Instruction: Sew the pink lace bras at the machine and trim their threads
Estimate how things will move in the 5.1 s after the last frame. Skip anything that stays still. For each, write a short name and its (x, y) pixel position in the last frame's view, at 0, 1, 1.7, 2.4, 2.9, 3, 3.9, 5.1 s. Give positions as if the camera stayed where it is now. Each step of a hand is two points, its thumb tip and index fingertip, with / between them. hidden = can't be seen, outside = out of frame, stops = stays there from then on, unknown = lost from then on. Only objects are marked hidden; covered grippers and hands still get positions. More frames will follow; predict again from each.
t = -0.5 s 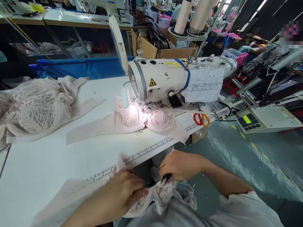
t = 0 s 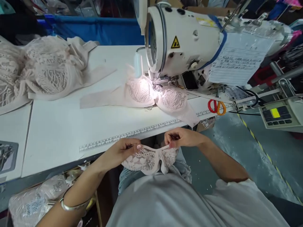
pink lace bra: (151, 160) (152, 165) (163, 150) (157, 149) (153, 162) (152, 160) (152, 148) (160, 153)
black-bladed thread snips: (171, 153) (174, 148) (177, 165) (174, 160) (183, 159) (180, 157) (184, 142) (179, 148)
left hand: (143, 145)/(131, 156) (150, 133)/(143, 140) (161, 157)/(158, 158) (151, 151)/(153, 150) (142, 150)/(142, 150) (141, 152)/(140, 151) (135, 147)/(135, 147) (158, 149)/(155, 156)
right hand: (167, 147)/(173, 145) (166, 159)/(170, 160) (166, 158)/(163, 165) (164, 150)/(161, 152) (169, 165)/(173, 168) (169, 163)/(171, 167) (173, 139)/(174, 139) (167, 149)/(168, 145)

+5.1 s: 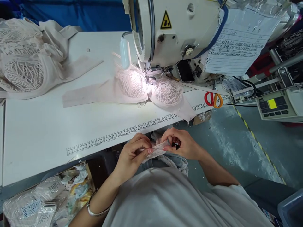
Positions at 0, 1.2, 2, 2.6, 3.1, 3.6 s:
pink lace bra: (155, 151) (161, 149) (159, 149) (154, 148) (185, 182) (148, 145)
black-bladed thread snips: (175, 144) (173, 142) (162, 142) (168, 146) (208, 166) (168, 139)
left hand: (153, 147)/(150, 155) (159, 145)/(159, 148) (159, 145)/(158, 150) (155, 140)/(155, 145) (164, 164)/(174, 146) (132, 147)/(135, 147)
right hand: (162, 147)/(164, 143) (160, 141)/(164, 141) (157, 144)/(160, 142) (160, 150)/(164, 149) (209, 206)/(191, 171) (172, 139)/(169, 141)

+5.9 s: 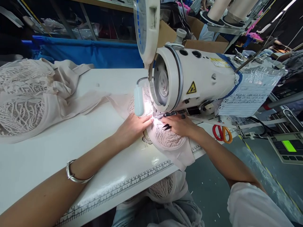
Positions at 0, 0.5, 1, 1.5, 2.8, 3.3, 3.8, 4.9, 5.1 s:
pink lace bra: (154, 125) (156, 126) (157, 126) (155, 126) (152, 130) (147, 130) (145, 122) (147, 126) (147, 127)
black-bladed thread snips: (167, 127) (168, 123) (167, 127) (166, 128) (169, 133) (167, 132) (168, 130) (198, 162) (206, 170)
left hand: (140, 123)/(151, 123) (161, 138)/(154, 130) (158, 137)/(158, 126) (151, 133)/(156, 124) (153, 132)/(158, 131) (151, 125)/(153, 127) (156, 141)/(158, 128) (153, 130)/(150, 131) (153, 130)/(152, 131)
right hand: (172, 124)/(164, 125) (169, 123)/(165, 121) (174, 124)/(158, 122) (171, 125)/(158, 123) (167, 124)/(162, 130) (167, 124)/(156, 127) (165, 125)/(157, 126) (171, 126)/(174, 128) (203, 167)/(202, 171)

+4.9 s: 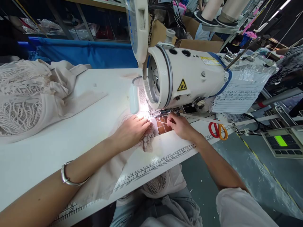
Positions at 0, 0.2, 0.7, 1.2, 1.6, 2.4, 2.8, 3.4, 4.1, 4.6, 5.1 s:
pink lace bra: (143, 125) (144, 125) (146, 124) (143, 121) (141, 120) (134, 115) (131, 112) (124, 105) (122, 96) stops
pink lace bra: hidden hidden hidden hidden hidden hidden hidden hidden outside outside (142, 168)
black-bladed thread snips: (193, 158) (200, 165) (165, 134) (164, 132) (164, 132) (164, 131) (166, 131) (165, 131) (178, 144) (176, 161) (149, 174)
left hand: (149, 128)/(147, 129) (149, 128)/(149, 130) (150, 131)/(155, 131) (150, 127)/(152, 128) (148, 129)/(150, 125) (149, 133)/(156, 128) (141, 127)/(154, 125) (140, 118)/(148, 119) outside outside unknown
right hand: (168, 124)/(170, 127) (198, 163)/(197, 167) (159, 126)/(155, 129) (163, 124)/(153, 124) (163, 124)/(154, 125) (164, 124)/(155, 124) (165, 124)/(156, 124) (165, 121)/(154, 121) (181, 139)/(162, 136) (170, 148)/(153, 151) (145, 178)/(141, 192)

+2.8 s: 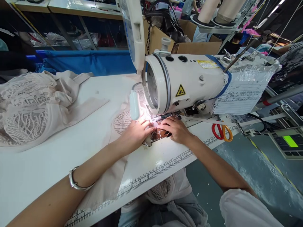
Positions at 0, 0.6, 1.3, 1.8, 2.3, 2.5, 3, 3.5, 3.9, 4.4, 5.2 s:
pink lace bra: (133, 117) (125, 110) (123, 102) stops
pink lace bra: hidden hidden outside outside (144, 175) (142, 163) (145, 168) (146, 173) (146, 168) (138, 175) (152, 166)
black-bladed thread snips: (168, 134) (166, 134) (180, 147) (179, 166) (152, 180) (153, 167) (160, 157) (154, 164) (155, 158) (136, 187) (164, 164)
left hand: (143, 131)/(155, 129) (142, 123)/(150, 122) (4, 132)/outside outside unknown
right hand: (167, 127)/(157, 128) (167, 125)/(155, 124) (184, 142)/(164, 140) (172, 153)/(155, 156) (148, 185)/(144, 199) (152, 167)/(149, 176) (148, 156)/(158, 164) (141, 180)/(159, 170) (144, 161)/(154, 165) (131, 191)/(141, 194) (158, 167)/(167, 172)

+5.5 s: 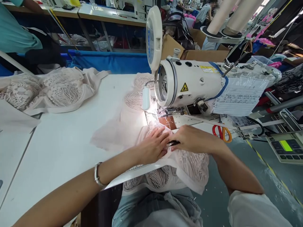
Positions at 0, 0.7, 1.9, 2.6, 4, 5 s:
pink lace bra: (170, 153) (167, 144) (167, 150) (168, 150) (166, 143) (163, 135)
black-bladed thread snips: (174, 143) (169, 119) (164, 123) (162, 127) (161, 123) (169, 131)
left hand: (167, 150)/(172, 142) (164, 142)/(169, 134) (164, 137)/(160, 124) (162, 135)/(160, 126) (152, 127)/(159, 128) (160, 131)/(161, 128)
right hand: (170, 146)/(176, 149) (165, 119)/(165, 119) (164, 121)/(163, 122) (163, 123)/(159, 118) (165, 120)/(160, 121) (174, 130)/(162, 121)

